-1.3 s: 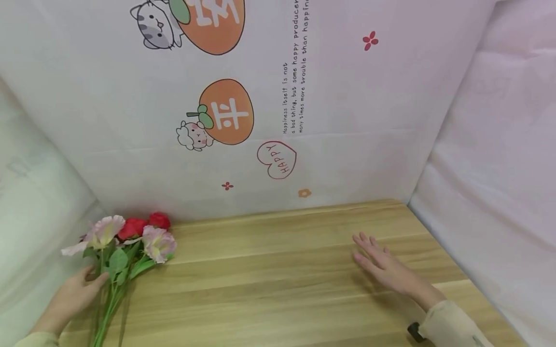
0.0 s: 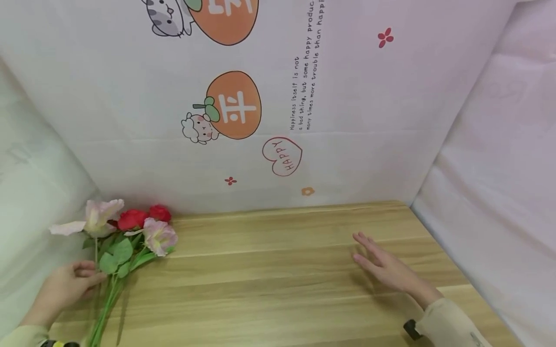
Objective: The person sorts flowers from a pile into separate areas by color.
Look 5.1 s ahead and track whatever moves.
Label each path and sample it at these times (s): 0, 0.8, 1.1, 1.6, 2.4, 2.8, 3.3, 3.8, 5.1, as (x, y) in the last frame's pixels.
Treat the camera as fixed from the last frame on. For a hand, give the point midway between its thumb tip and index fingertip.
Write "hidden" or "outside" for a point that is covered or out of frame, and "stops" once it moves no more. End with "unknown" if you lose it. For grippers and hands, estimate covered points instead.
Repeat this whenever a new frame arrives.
pale pink flower with a side bud: (96, 241) (149, 205) (174, 199) (223, 193) (252, 195) (258, 196) (262, 199) (272, 198) (365, 187)
left hand: (108, 271) (162, 242) (194, 233) (236, 229) (268, 220) (270, 218) (272, 219) (272, 223) (208, 256)
right hand: (361, 245) (334, 242) (319, 246) (287, 258) (267, 269) (273, 267) (273, 266) (282, 261) (372, 244)

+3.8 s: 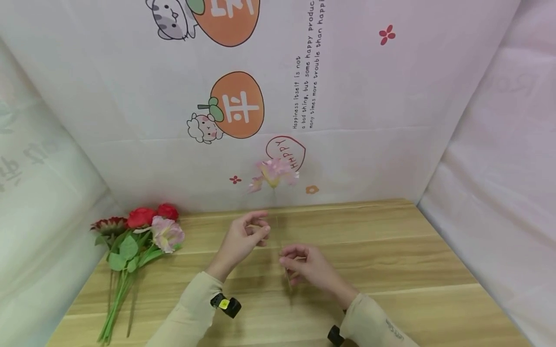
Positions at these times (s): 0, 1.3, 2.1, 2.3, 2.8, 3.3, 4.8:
pale pink flower with a side bud: (275, 196) (368, 185) (385, 196) (389, 203) (396, 217) (398, 220) (397, 221)
left hand: (275, 221) (213, 253) (172, 268) (164, 270) (141, 272) (130, 277) (130, 285)
right hand: (285, 258) (376, 242) (399, 247) (404, 251) (412, 257) stops

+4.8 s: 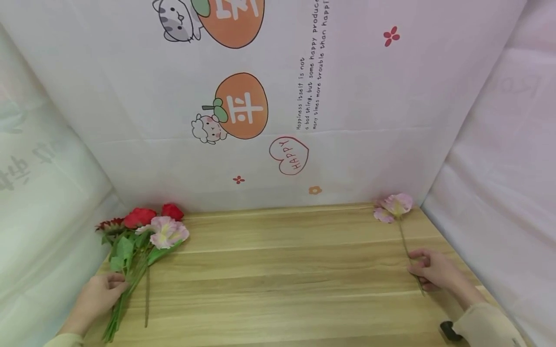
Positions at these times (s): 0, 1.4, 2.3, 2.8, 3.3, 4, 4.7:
red rose with leafy stem: (129, 248) (120, 234) (136, 215) (175, 199) (213, 194) (245, 193) (267, 193)
left hand: (134, 283) (128, 268) (150, 254) (190, 242) (226, 238) (255, 236) (276, 237)
right hand: (415, 262) (414, 257) (396, 252) (366, 256) (338, 262) (305, 271) (285, 270)

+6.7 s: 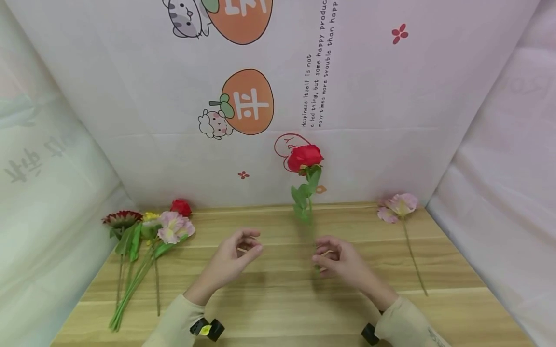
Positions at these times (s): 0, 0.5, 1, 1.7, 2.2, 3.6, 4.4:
red rose with leafy stem: (308, 193) (339, 196) (352, 203) (353, 214) (353, 218) (353, 228) (353, 228)
left hand: (267, 241) (234, 252) (212, 256) (184, 263) (169, 266) (161, 269) (144, 263)
right hand: (320, 251) (349, 252) (362, 255) (366, 261) (367, 261) stops

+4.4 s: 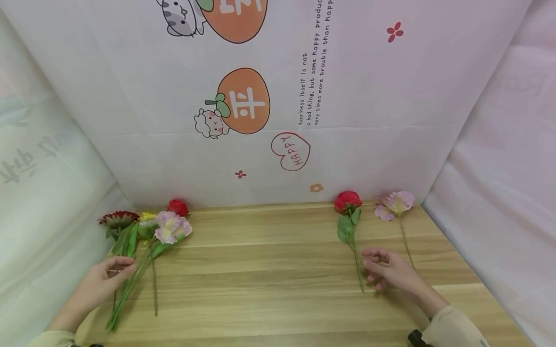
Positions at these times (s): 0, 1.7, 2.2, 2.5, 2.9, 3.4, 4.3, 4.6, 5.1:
dark red gerbera daisy: (118, 244) (118, 244) (117, 242) (117, 241) (116, 240) (121, 232) (154, 210) (173, 205) (200, 200)
left hand: (141, 263) (121, 286) unknown
right hand: (368, 259) (368, 262) (369, 260) (368, 260) (367, 260) (367, 260) (362, 258) (360, 259) (342, 263)

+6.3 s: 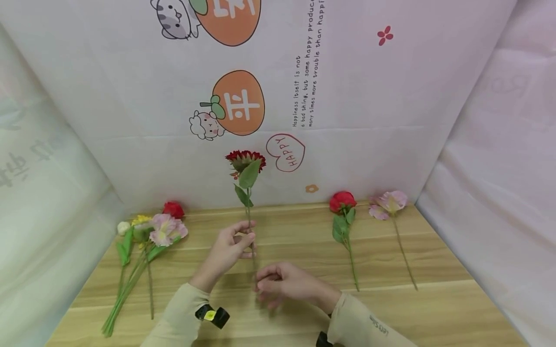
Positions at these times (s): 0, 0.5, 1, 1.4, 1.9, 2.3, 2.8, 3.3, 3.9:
dark red gerbera daisy: (248, 194) (257, 195) (263, 196) (273, 203) (285, 210) (291, 217) (291, 217) (292, 217) (292, 224)
left hand: (262, 231) (268, 228) (273, 227) (268, 233) (247, 242) (222, 250) (209, 253) (182, 263) (169, 262)
right hand: (262, 283) (268, 280) (274, 266) (285, 269) (298, 270) (303, 270) stops

